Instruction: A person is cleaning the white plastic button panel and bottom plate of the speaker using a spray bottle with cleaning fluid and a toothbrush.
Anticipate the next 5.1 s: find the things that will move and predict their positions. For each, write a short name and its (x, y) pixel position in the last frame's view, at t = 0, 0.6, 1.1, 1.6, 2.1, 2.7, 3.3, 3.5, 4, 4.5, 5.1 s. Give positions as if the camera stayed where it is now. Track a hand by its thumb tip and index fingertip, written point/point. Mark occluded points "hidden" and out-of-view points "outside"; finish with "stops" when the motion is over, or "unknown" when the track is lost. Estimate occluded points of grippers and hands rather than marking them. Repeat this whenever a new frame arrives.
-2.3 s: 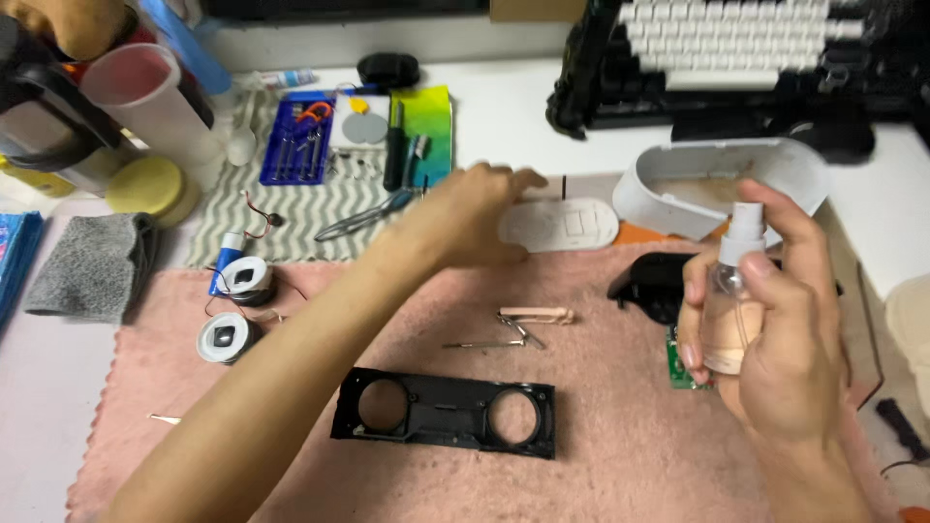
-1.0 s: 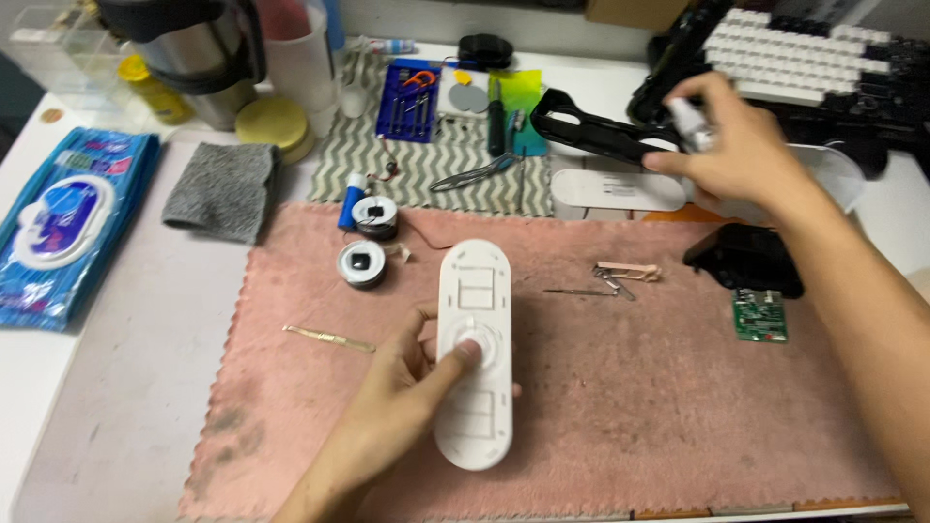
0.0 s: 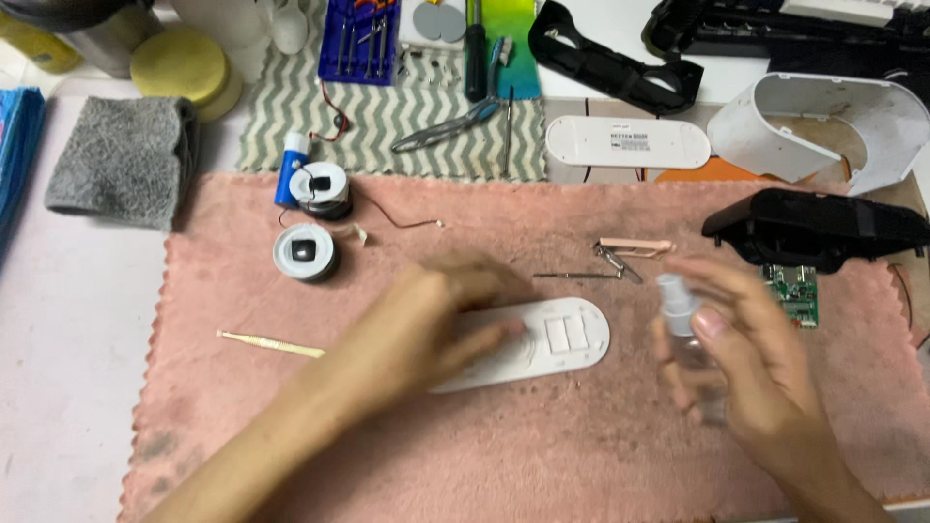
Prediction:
clear spray bottle: (693, 349) (671, 370) (584, 385) (581, 254) (459, 179) stops
blue and gray toothbrush: (450, 128) (450, 128) (450, 128) (450, 128) (450, 128) (444, 127) (629, 255) (701, 305) (600, 341) (600, 311) (608, 314)
left hand: (525, 332)/(540, 307) (188, 114)/(202, 154) unknown
right hand: (701, 324)/(666, 274) (645, 369)/(636, 336) (556, 392)/(535, 359) (561, 248)/(549, 193) (463, 167)/(472, 87) (454, 141)/(445, 111) unknown

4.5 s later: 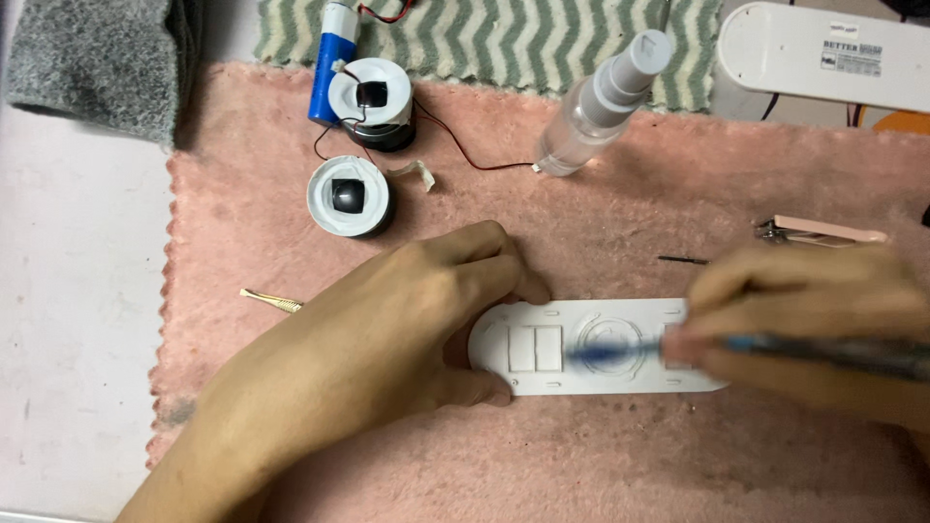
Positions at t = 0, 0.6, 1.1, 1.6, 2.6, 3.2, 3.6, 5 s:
white oval button panel: (604, 346) (609, 347) (610, 348) (610, 349) (611, 349) (593, 362) (591, 355) (631, 339)
blue and gray toothbrush: (785, 346) (783, 340) (779, 338) (739, 362) (747, 369) (699, 358) (689, 380) (841, 422)
left hand: (489, 407)/(547, 318) (489, 406)/(542, 323) (486, 407)/(546, 319) (489, 419)/(542, 317) (488, 417)/(539, 317) (445, 393)/(504, 347) (446, 385)/(481, 359) (519, 435)/(547, 318)
right hand: (690, 371)/(660, 363) (688, 357)/(670, 343) (678, 342)/(662, 328) (653, 366)/(632, 350) (665, 373)/(636, 366) (616, 372)/(598, 358) (613, 376)/(583, 368) (783, 418)/(777, 393)

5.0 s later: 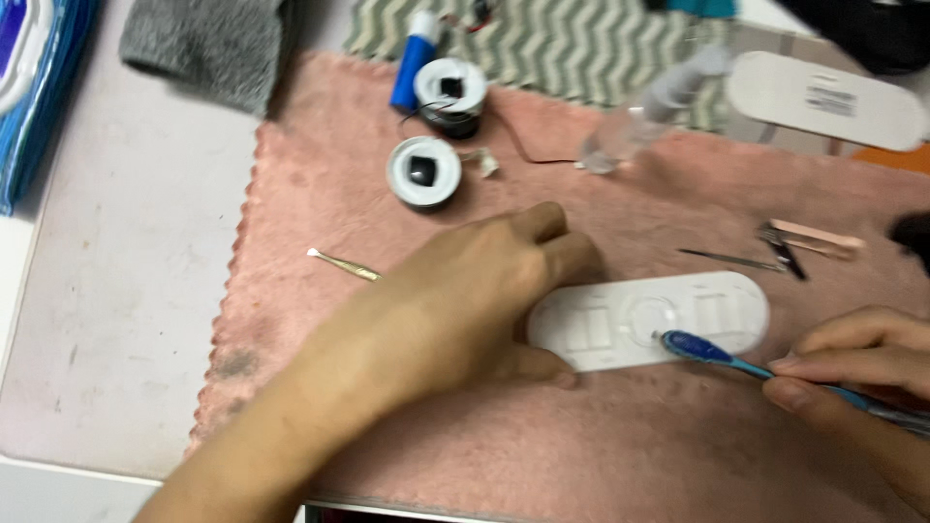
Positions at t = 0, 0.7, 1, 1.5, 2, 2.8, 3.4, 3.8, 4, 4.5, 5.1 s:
white oval button panel: (650, 321) (633, 380) (613, 369) (603, 372) (594, 373) stops
blue and gray toothbrush: (828, 392) outside (883, 481) (843, 416) (818, 381) (785, 387) (821, 405) (807, 431) (877, 465) (847, 483) (812, 497)
left hand: (556, 396)/(586, 291) (588, 454)/(712, 398) (607, 440)/(634, 345) (601, 426)/(586, 324) (592, 430)/(578, 334) (590, 434)/(572, 339) (593, 436)/(575, 342) (590, 432)/(576, 336) stops
right hand: (777, 397)/(772, 373) (852, 451)/(862, 444) (807, 451)/(801, 432) (745, 409)/(735, 384) (725, 385)/(707, 364) (688, 391)/(688, 372) (729, 396)/(720, 380) (712, 403)/(717, 397) (784, 431)/(768, 414) (754, 435)/(750, 444) (729, 439)/(726, 441)

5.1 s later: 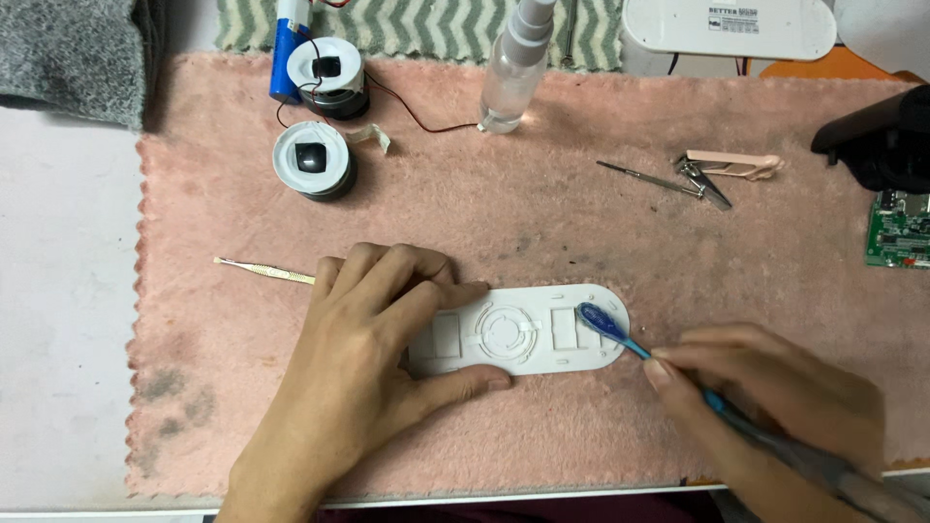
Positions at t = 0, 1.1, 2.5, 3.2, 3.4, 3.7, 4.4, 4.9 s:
white oval button panel: (504, 333) (503, 335) (485, 313) stops
blue and gray toothbrush: (734, 420) (730, 419) (747, 391) (713, 383) (706, 412) (722, 411) (688, 443) (725, 436)
left hand: (511, 391)/(487, 301) (509, 392)/(486, 301) (500, 370)/(458, 280) (499, 368)/(459, 280) (499, 369)/(457, 281) (501, 370)/(459, 282) (493, 371)/(454, 283) (492, 370)/(456, 284)
right hand: (655, 377)/(654, 379) (650, 381)/(637, 368) (651, 358)/(632, 335) (635, 350)/(608, 320) (634, 353)/(611, 339) (648, 374)/(615, 352) (613, 406)/(599, 380) (647, 411)/(634, 379)

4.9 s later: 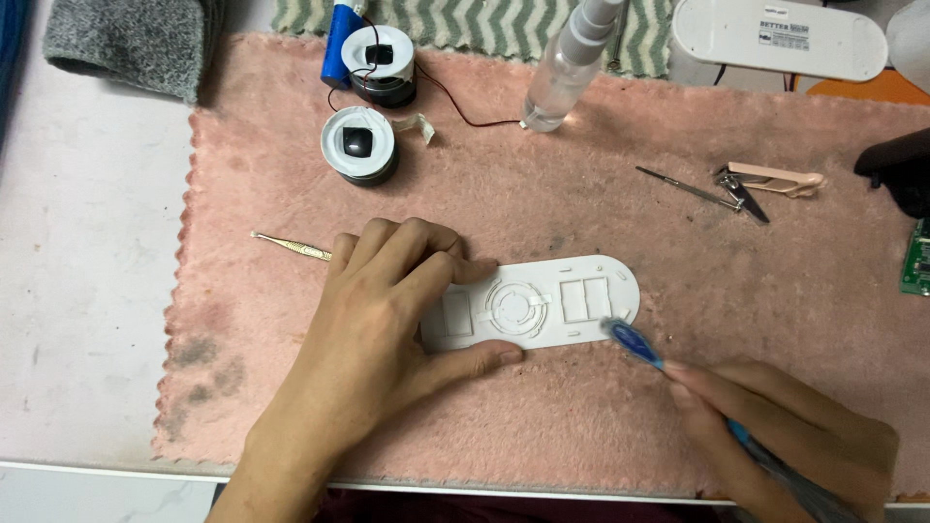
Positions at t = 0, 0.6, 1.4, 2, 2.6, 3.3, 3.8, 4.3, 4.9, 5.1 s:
blue and gray toothbrush: (753, 447) (785, 409) (744, 394) (768, 397) (723, 326) (780, 281) (751, 279) (820, 241) (813, 282) (839, 279)
right hand: (672, 417)/(661, 385) (698, 374)/(688, 349) (671, 339)/(652, 329) (695, 334)/(682, 314) (621, 310)/(608, 294) (690, 277)/(679, 275) (662, 283)/(645, 264) (718, 247)/(701, 239) (718, 280)/(698, 280) (736, 286)/(713, 287)

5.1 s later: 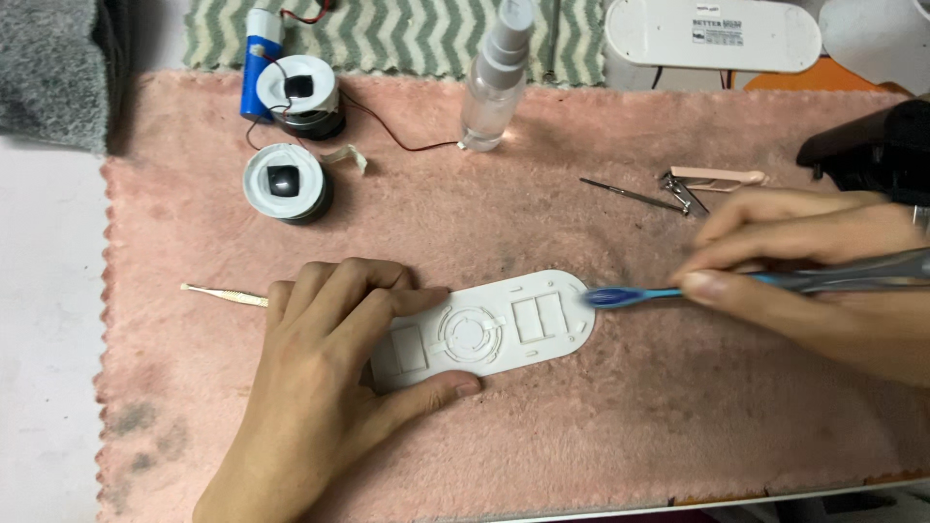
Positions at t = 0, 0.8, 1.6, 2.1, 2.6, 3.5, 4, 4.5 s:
blue and gray toothbrush: (785, 280) (762, 307) (739, 405) (684, 485) (648, 499) (644, 441) (709, 477) (691, 470)
right hand: (689, 292)/(667, 294) (672, 316)/(652, 321) (664, 369)/(642, 376) (628, 446)/(607, 418) (598, 431)/(596, 435) (577, 388)/(583, 402) (627, 415)/(619, 426) (621, 417)/(625, 426)

